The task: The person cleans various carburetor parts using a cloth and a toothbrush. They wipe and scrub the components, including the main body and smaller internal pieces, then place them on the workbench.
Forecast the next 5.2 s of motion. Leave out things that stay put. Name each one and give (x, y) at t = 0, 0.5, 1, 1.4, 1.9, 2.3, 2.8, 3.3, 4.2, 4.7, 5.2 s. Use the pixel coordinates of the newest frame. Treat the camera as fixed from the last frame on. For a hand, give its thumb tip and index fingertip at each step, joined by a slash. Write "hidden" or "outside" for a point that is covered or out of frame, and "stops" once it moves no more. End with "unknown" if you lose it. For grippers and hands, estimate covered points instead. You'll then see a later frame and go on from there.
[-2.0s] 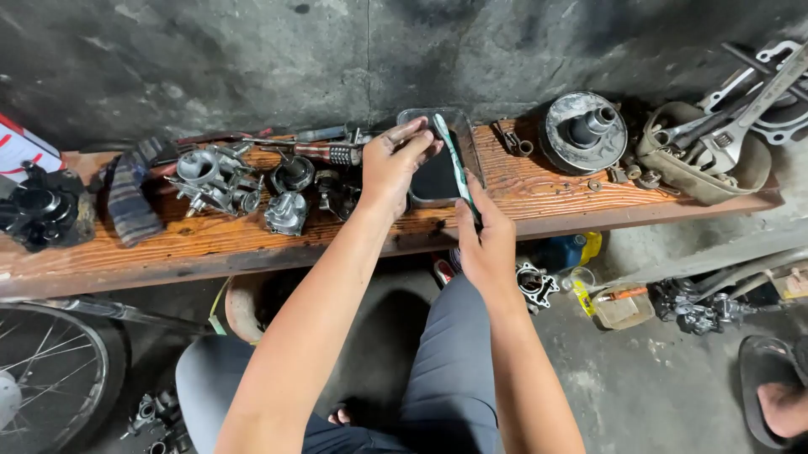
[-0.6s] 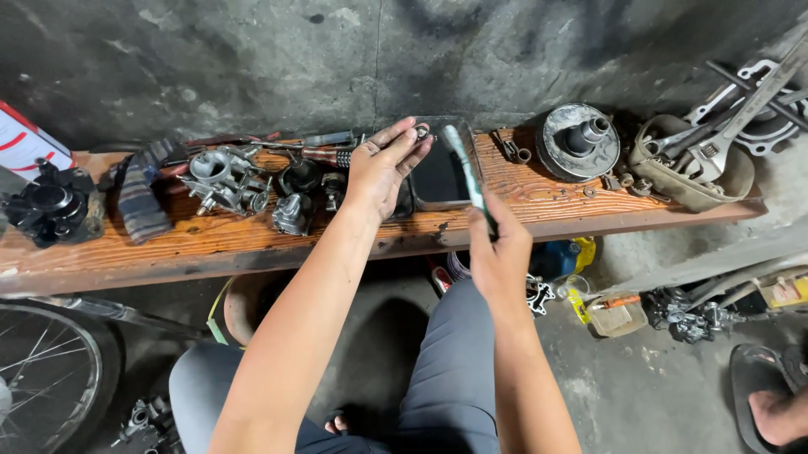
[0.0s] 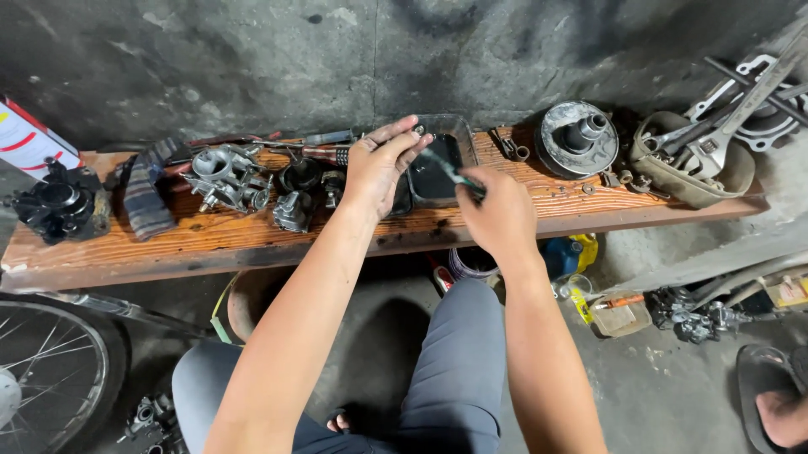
dark striped cloth: (144, 193) (144, 193) (144, 193) (144, 193) (144, 193) (144, 193) (144, 193) (144, 193) (69, 178) (289, 270) (272, 262)
small metal carburetor piece: (420, 131) (426, 140) (417, 129) (422, 138) (427, 149) hidden hidden hidden hidden hidden hidden
left hand: (419, 133)/(414, 119) (425, 134)/(416, 130) (416, 132)/(394, 139) (419, 142)/(408, 161) (412, 158)/(411, 165) (376, 159)/(381, 146) (349, 213)/(356, 209) (352, 221)/(354, 212) (62, 173)/(51, 160) (243, 273)/(267, 257) (266, 308)/(264, 266)
right hand: (454, 192)/(451, 176) (465, 199)/(469, 174) (466, 198)/(469, 174) (478, 202)/(480, 180) (471, 192)/(471, 173) (466, 174)/(462, 162) (500, 168)/(502, 149) (505, 168)/(503, 156) (506, 189)/(506, 177) (276, 256)/(271, 249) (266, 283)/(273, 224)

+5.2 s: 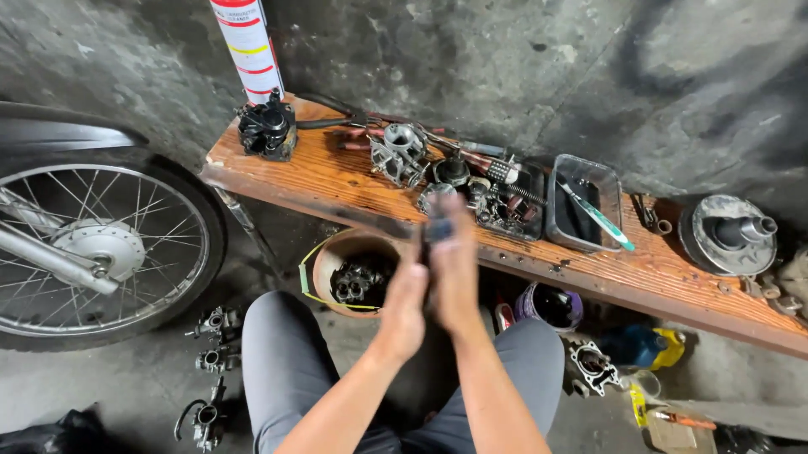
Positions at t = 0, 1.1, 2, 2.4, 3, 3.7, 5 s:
dark striped cloth: (438, 230) (482, 255) (452, 281) (443, 265) (319, 154) (343, 166) (493, 228)
left hand: (418, 266)/(422, 231) (460, 316)/(475, 268) (458, 296)/(455, 256) (433, 264)/(428, 281) (326, 165)/(309, 153) (348, 164)/(343, 159) (447, 212)/(440, 181)
right hand: (441, 243)/(448, 198) (498, 251)/(483, 232) (455, 299)/(450, 288) (443, 279)/(460, 293) (484, 270)/(482, 260) (493, 207)/(492, 200) (515, 221)/(507, 207)

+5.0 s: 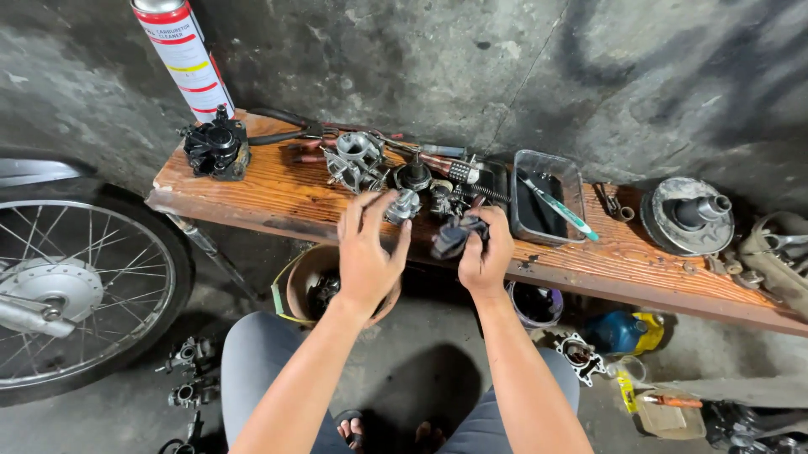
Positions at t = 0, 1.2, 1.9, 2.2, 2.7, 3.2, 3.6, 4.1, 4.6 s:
dark striped cloth: (457, 236) (452, 241) (451, 214) (455, 216) (452, 216) (458, 223) (458, 217) (448, 218) (448, 221)
silver carburetor float bowl: (403, 206) (422, 216) (422, 214) (419, 209) (414, 198) (416, 209) (414, 193) (414, 199) (414, 199)
left hand: (407, 224)/(395, 193) (428, 239)/(412, 220) (436, 234)/(422, 211) (423, 222)/(414, 201) (425, 215)/(408, 176) (436, 230)/(416, 187) (436, 222)/(426, 174) (424, 225)/(427, 177) (426, 226)/(426, 179)
right hand: (478, 227)/(469, 213) (446, 233)/(438, 228) (450, 211)/(448, 199) (454, 212)/(455, 192) (437, 204)/(439, 187) (442, 204)/(441, 198) (444, 201)/(441, 195) (431, 201)/(428, 198) (435, 204)/(433, 201)

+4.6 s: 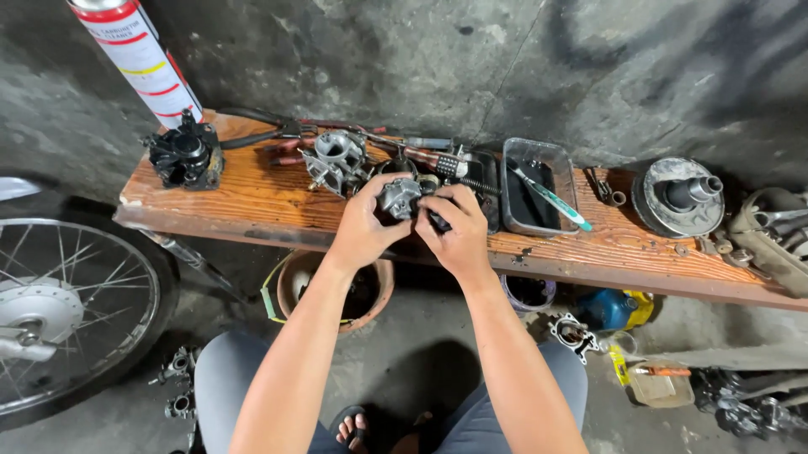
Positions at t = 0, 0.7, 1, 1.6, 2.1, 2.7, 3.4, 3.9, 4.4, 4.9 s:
dark striped cloth: (437, 222) (443, 216) (446, 217) (447, 215) (441, 222) (449, 231) (446, 236) (445, 233) (452, 232) (455, 234)
silver carburetor float bowl: (400, 198) (403, 208) (403, 211) (412, 214) (409, 215) (408, 207) (404, 204) (405, 203) (412, 215) (413, 216)
left hand: (414, 228)/(412, 179) (420, 235)/(419, 190) (423, 237)/(416, 207) (423, 235)/(415, 215) (427, 234)/(419, 211) (417, 232)/(405, 201) (420, 228)/(408, 196) (429, 223)/(416, 199) (439, 236)/(423, 211) (437, 242)/(421, 209)
right hand: (422, 206)/(420, 203) (430, 199)/(426, 196) (435, 199)/(429, 196) (436, 200)/(431, 200) (427, 208)/(421, 206) (426, 218)/(427, 213) (428, 224)/(429, 220) (429, 222)/(431, 217) (436, 218)/(436, 215) (438, 216)/(437, 213)

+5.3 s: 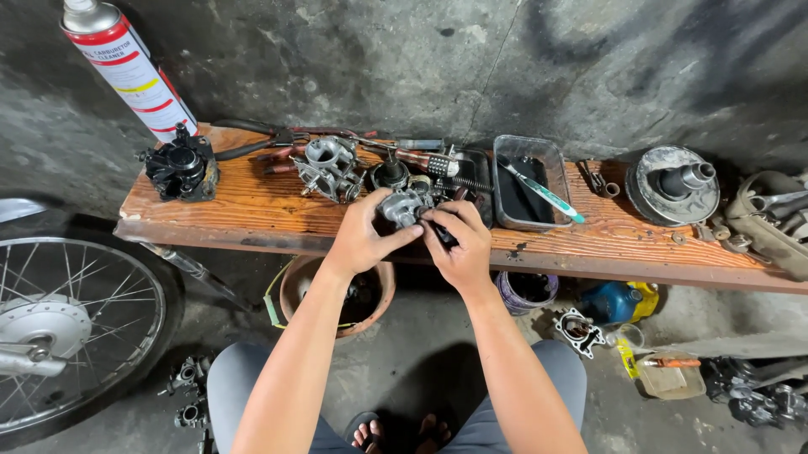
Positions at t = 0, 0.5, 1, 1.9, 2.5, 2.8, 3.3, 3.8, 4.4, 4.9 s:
silver carburetor float bowl: (401, 208) (397, 197) (402, 200) (407, 208) (406, 216) (412, 219) (405, 223) stops
left hand: (422, 234)/(407, 209) (417, 221)/(398, 184) (418, 225)/(398, 194) (424, 237)/(413, 197) (425, 241)/(418, 208) (426, 243)/(423, 211) (426, 242)/(421, 206) (421, 245)/(417, 212) (417, 240)/(417, 201) (420, 238)/(416, 202)
right hand: (424, 217)/(424, 216) (417, 221)/(419, 220) (421, 218)/(421, 215) (425, 217)/(426, 213) (434, 210)/(431, 209) (434, 209)/(433, 208) (431, 213)/(430, 210) (430, 215)/(430, 214) (410, 222)/(410, 224) (417, 219)/(418, 216)

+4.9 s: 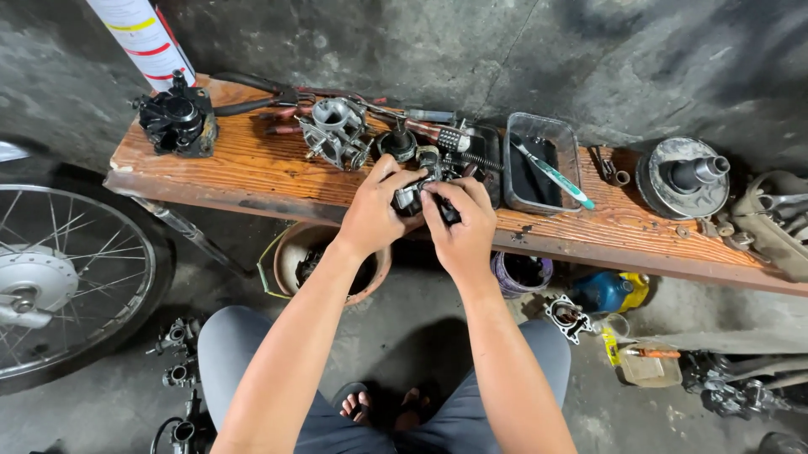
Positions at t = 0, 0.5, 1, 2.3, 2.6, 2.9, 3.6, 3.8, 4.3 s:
dark striped cloth: (447, 211) (448, 203) (440, 211) (447, 204) (451, 206) (452, 202) stops
right hand: (426, 191)/(427, 188) (428, 181)/(429, 179) (424, 190)/(423, 188) (428, 188)/(427, 185) (430, 190)/(428, 186) (434, 189)/(431, 185) (444, 177)/(442, 177) (439, 182)/(439, 181) (436, 184)/(436, 181)

